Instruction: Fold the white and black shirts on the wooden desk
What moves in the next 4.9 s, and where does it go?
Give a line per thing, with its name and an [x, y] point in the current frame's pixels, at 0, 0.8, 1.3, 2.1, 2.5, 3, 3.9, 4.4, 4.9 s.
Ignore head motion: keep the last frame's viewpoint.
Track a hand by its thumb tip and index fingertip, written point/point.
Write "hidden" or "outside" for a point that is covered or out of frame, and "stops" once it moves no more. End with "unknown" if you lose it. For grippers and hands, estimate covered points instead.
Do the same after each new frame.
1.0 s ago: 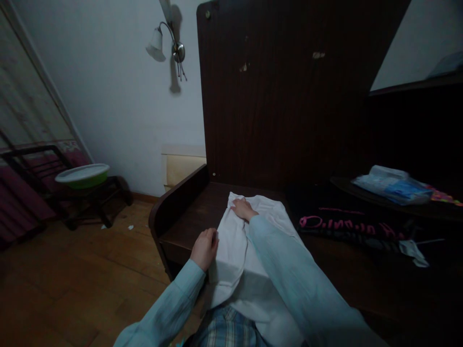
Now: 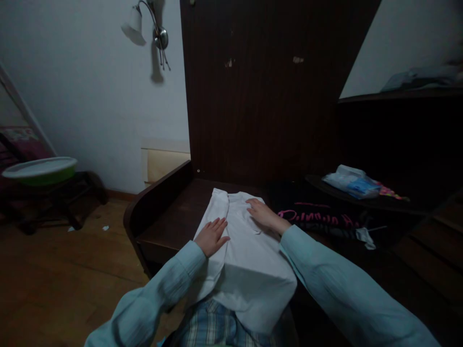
white shirt: [243, 255] [233, 255] [228, 252] [228, 251] [220, 240] [218, 238] [219, 243] [220, 242] [214, 248]
left hand: [229, 238]/[229, 224] [232, 230]/[235, 223] [225, 208]/[227, 203] [238, 197]/[238, 197] [227, 202]/[226, 199] [217, 206]/[222, 195] [233, 202]/[234, 197] [233, 197]/[234, 196] unknown
right hand: [247, 210]/[243, 203] [248, 214]/[250, 210] [233, 211]/[230, 208] [269, 265]/[270, 273] [225, 260]/[223, 262] [211, 254]/[213, 258] [219, 274]/[218, 250] [223, 275]/[220, 252] [223, 276]/[221, 251]

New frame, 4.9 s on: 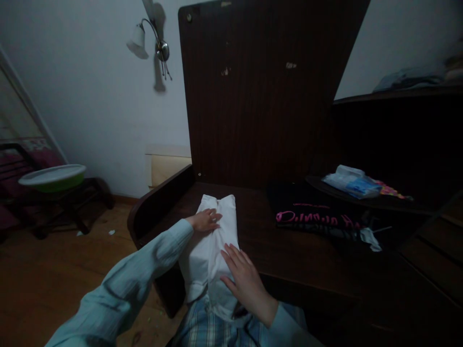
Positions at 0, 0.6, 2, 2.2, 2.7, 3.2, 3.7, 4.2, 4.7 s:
white shirt: [213, 249] [224, 248] [229, 235] [231, 225] [235, 222] [236, 227] [230, 225] [230, 224] [233, 228]
right hand: [223, 275]/[220, 252] [231, 267]/[233, 247] [240, 232]/[242, 220] [240, 215]/[241, 206] [248, 233]/[251, 231] [270, 235]/[266, 231] [211, 259]/[212, 254] [207, 266]/[205, 258] [228, 238]/[229, 226]

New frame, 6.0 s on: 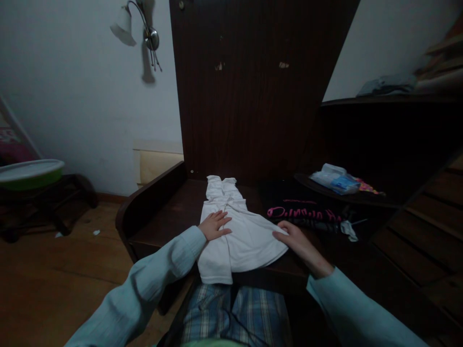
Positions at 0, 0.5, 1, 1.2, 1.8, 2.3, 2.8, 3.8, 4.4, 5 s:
left hand: [230, 231]/[231, 220] [233, 211]/[227, 217] [223, 204]/[224, 203] [225, 206]/[227, 203] [227, 217]/[228, 211] [227, 216]/[228, 211] [218, 214]/[220, 213] [215, 230]/[217, 232] [217, 230]/[216, 232] [221, 234]/[225, 233]
right hand: [273, 236]/[275, 235] [248, 272]/[234, 263] [238, 279]/[232, 278] [248, 258]/[244, 256] [258, 275]/[251, 263] [263, 276]/[258, 273] [255, 263]/[254, 257] [229, 220]/[229, 221] stops

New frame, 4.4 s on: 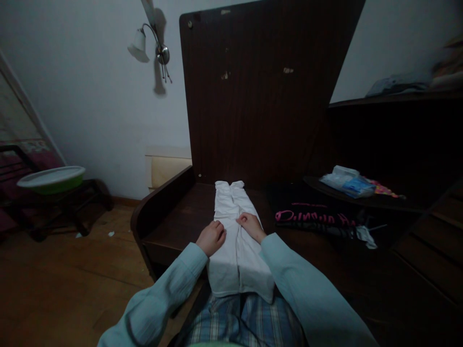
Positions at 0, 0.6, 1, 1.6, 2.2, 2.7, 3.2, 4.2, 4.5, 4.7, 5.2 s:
white shirt: [237, 238] [237, 238] [236, 240] [238, 238] [239, 238] [240, 263] [239, 228] stops
left hand: [225, 232]/[224, 235] [228, 237]/[232, 236] [230, 237]/[235, 234] [229, 244]/[231, 230] [206, 284]/[207, 281] [218, 327]/[227, 308] [221, 215]/[229, 221] [213, 213]/[214, 213] [218, 222]/[210, 211] [220, 225]/[214, 213] [219, 237]/[214, 218]
right hand: [237, 221]/[239, 223] [237, 221]/[237, 224] [239, 216]/[238, 217] [239, 251]/[235, 236] [297, 294]/[293, 295] [284, 322]/[276, 317] [267, 220]/[267, 222] [258, 216]/[257, 215] [263, 233]/[266, 233] [267, 246]/[269, 242] [267, 249]/[269, 243]

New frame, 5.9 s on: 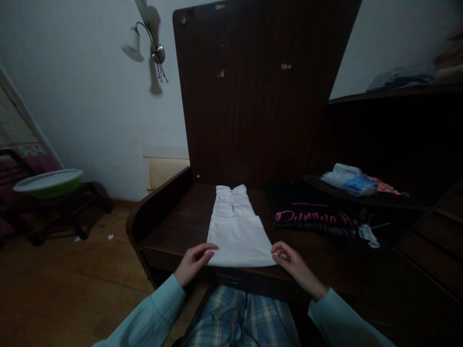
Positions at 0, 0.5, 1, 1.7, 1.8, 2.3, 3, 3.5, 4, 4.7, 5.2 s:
white shirt: [237, 229] [237, 232] [237, 232] [236, 231] [235, 232] [235, 231] [236, 230] [238, 239] [238, 240] [238, 243] [239, 249]
left hand: [213, 253]/[217, 250] [209, 249]/[212, 238] [216, 223]/[215, 213] [213, 221]/[211, 211] [214, 223]/[212, 211] [209, 225]/[213, 217] [213, 230]/[221, 222] [217, 216]/[216, 217] [223, 201]/[225, 196] [232, 213]/[240, 200] [217, 255]/[227, 245]
right hand: [271, 255]/[272, 255] [272, 247]/[268, 241] [251, 223]/[246, 219] [249, 219]/[248, 218] [250, 219]/[249, 218] [257, 224]/[251, 219] [254, 228]/[244, 223] [259, 232]/[246, 228] [258, 230]/[247, 227] [248, 215]/[255, 201] [240, 219]/[234, 209]

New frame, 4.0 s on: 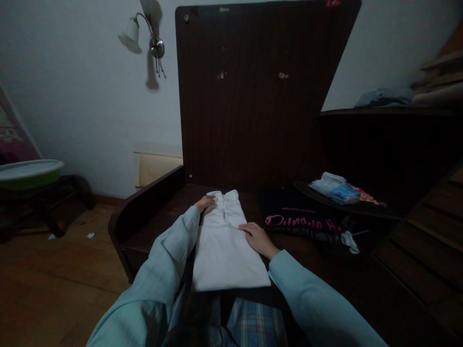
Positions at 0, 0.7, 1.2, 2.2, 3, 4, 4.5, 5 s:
white shirt: [227, 243] [227, 246] [228, 252] [225, 234] stops
left hand: [215, 203]/[217, 198] [223, 215]/[232, 202] [206, 257]/[217, 248] [202, 234]/[208, 233] [210, 240]/[212, 238] [203, 213]/[199, 211] [207, 210]/[206, 207] [204, 209]/[201, 208]
right hand: [248, 233]/[237, 230] [239, 218]/[247, 204] [231, 222]/[226, 212] [243, 234]/[242, 236] [247, 240]/[244, 242] [240, 213]/[241, 211] [241, 214]/[238, 213] [244, 212]/[243, 210]

